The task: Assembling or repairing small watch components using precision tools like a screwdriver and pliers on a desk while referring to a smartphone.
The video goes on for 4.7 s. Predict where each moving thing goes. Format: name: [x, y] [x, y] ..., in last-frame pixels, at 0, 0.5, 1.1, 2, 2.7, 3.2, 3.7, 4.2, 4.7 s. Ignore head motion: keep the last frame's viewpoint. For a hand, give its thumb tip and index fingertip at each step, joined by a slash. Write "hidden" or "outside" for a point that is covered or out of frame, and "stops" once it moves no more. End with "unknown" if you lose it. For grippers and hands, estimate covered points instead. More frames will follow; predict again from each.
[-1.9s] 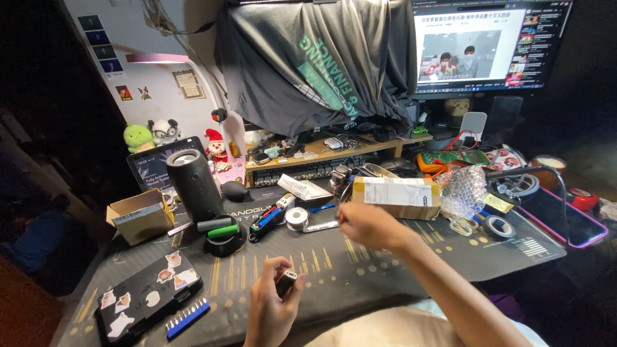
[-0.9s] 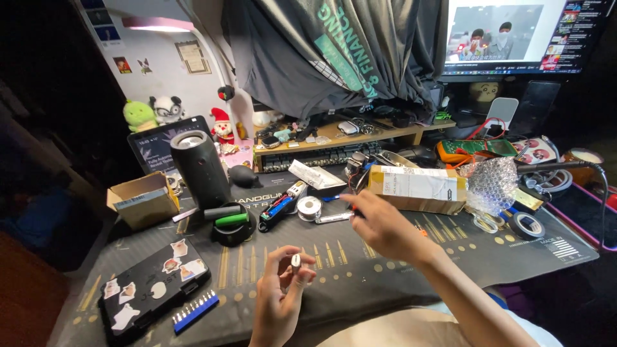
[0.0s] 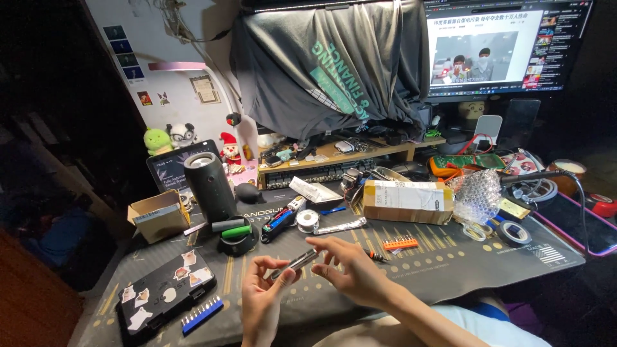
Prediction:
slim black metal lighter: [293, 265] [308, 279] [302, 275] [293, 281] [298, 277] [298, 268] [288, 266] [282, 267] [283, 263]
blue-handled cutting pliers: hidden hidden hidden hidden hidden hidden [468, 165] [333, 277] [336, 276]
left hand: [291, 272]/[279, 268] [316, 283]/[315, 267] [306, 282]/[312, 270] [292, 287]/[302, 280] [299, 279]/[305, 267] [296, 272]/[303, 261] [288, 266]/[294, 254] [284, 265]/[291, 249] [284, 264]/[293, 248]
right hand: [312, 270]/[305, 242] [316, 272]/[312, 262] [367, 216]/[371, 193] [415, 219]/[424, 189] [488, 222]/[493, 222] [506, 182]/[511, 192] [491, 176]/[487, 181] [356, 276]/[354, 270] [357, 220]/[357, 214]

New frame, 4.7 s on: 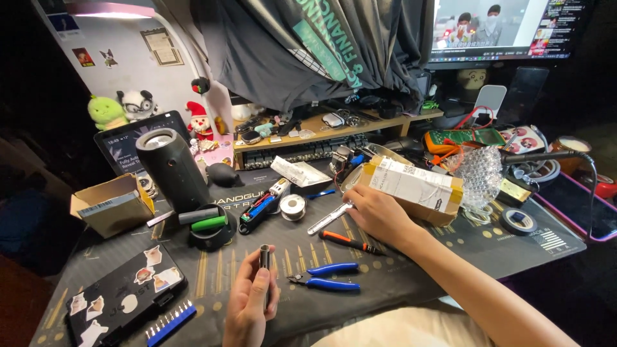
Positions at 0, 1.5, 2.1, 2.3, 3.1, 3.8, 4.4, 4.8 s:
slim black metal lighter: [264, 268] [265, 268] [265, 270] [265, 270] [267, 275] [280, 304] [273, 300] [287, 304]
left hand: [265, 270]/[275, 248] [265, 269]/[276, 248] [265, 270]/[276, 249] [266, 270]/[277, 249] [269, 278]/[275, 253] [280, 297]/[279, 278] [268, 290]/[271, 271] [296, 298]/[281, 272]
right hand: [347, 211]/[347, 204] [349, 221]/[338, 218] [353, 206]/[342, 212] [345, 206]/[340, 209] [322, 298]/[314, 264] [326, 284]/[324, 270] [327, 294]/[344, 282] [334, 287]/[350, 280]

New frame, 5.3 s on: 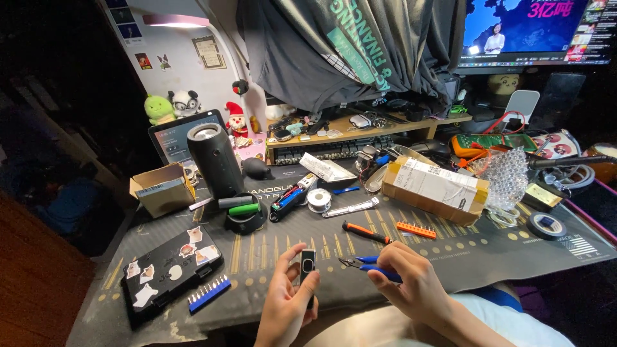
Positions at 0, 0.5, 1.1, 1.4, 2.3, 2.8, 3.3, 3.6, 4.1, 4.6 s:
blue-handled cutting pliers: [370, 266] [369, 270] [369, 273] [368, 274] [356, 271] [341, 268] [340, 269] [341, 271] stops
left hand: [316, 272]/[307, 245] [304, 279]/[309, 246] [305, 282]/[315, 257] [304, 283]/[316, 260] [310, 280]/[312, 251] [312, 277]/[305, 249] stops
right hand: [372, 274]/[383, 276] [372, 279]/[383, 279] [371, 283]/[381, 280] [371, 284]/[381, 281] [356, 288]/[374, 282] [337, 284]/[358, 277] [337, 283]/[359, 277] [336, 284]/[361, 282] stops

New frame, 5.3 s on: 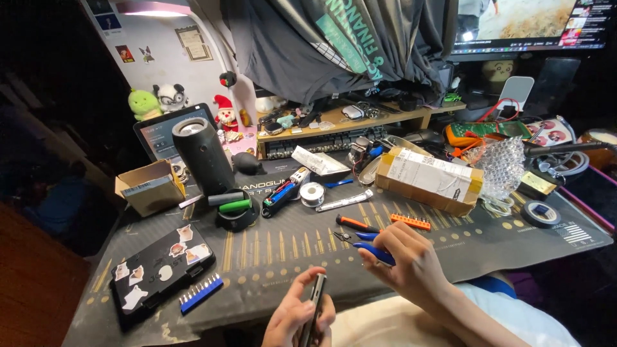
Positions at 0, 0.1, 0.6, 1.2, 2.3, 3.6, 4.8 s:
blue-handled cutting pliers: [365, 245] [364, 244] [379, 209] [373, 200] [411, 197] [420, 208] [417, 210]
left hand: [314, 303]/[325, 274] [315, 307]/[329, 278] [322, 292]/[314, 270] [331, 196]/[335, 190] [341, 193]/[349, 192] [340, 188]/[348, 188] [326, 195]/[333, 190]
right hand: [360, 256]/[380, 257] [360, 255]/[379, 256] [369, 216]/[387, 223] [365, 203]/[384, 206] [395, 189]/[415, 205] [411, 209]/[421, 207] [421, 195]/[420, 207]

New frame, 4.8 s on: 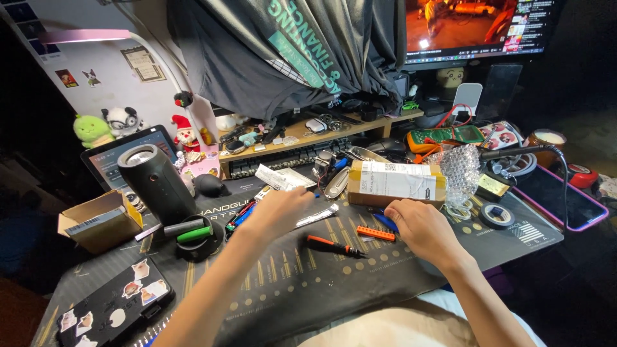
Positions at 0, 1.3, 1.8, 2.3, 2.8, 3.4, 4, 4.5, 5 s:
blue-handled cutting pliers: [386, 220] [398, 214] stops
black tool case with stickers: [114, 309] [98, 311] [100, 291] [97, 292] stops
left hand: [295, 211]/[302, 206] [25, 315]/outside [30, 276]/[7, 293] [37, 280]/[3, 302] [36, 280]/[3, 303] [39, 280]/[6, 302] [38, 279]/[5, 302] [37, 280]/[3, 304] [42, 278]/[8, 301]
right hand: [387, 205]/[388, 217] [190, 293]/[205, 289] [121, 297]/[118, 298] [127, 288]/[122, 285] [128, 287]/[128, 282] [117, 314]/[118, 301] [123, 303]/[114, 302] [127, 297]/[127, 299] [91, 284]/[75, 273]

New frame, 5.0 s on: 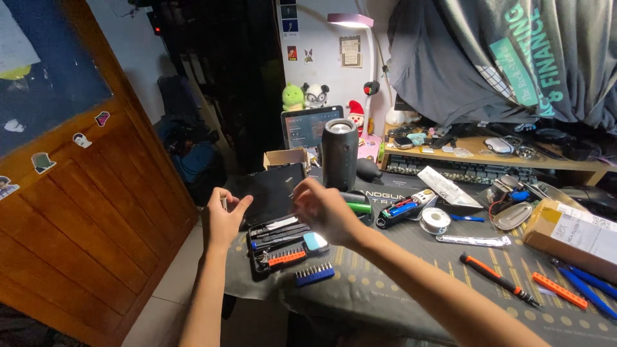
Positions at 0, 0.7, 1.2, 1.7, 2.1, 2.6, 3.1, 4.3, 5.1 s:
slim black metal lighter: [224, 204] [417, 289] [482, 310] [493, 331] [488, 330] [476, 335] stops
black tool case with stickers: [277, 223] [301, 241] stops
curved metal tweezers: [300, 196] [512, 286] [555, 343] outside outside [518, 341] [518, 338] [548, 343] outside
left hand: [251, 197]/[231, 203] [456, 305]/[445, 277] [519, 321]/[503, 320] outside outside [518, 343]/[509, 340] [516, 344]/[509, 346] [490, 318]/[505, 320] [477, 305]/[496, 301]
right hand: [297, 216]/[294, 203] [517, 297]/[528, 289] outside/[553, 342] [533, 342]/outside outside [532, 343]/[519, 344] [531, 345]/outside outside outside

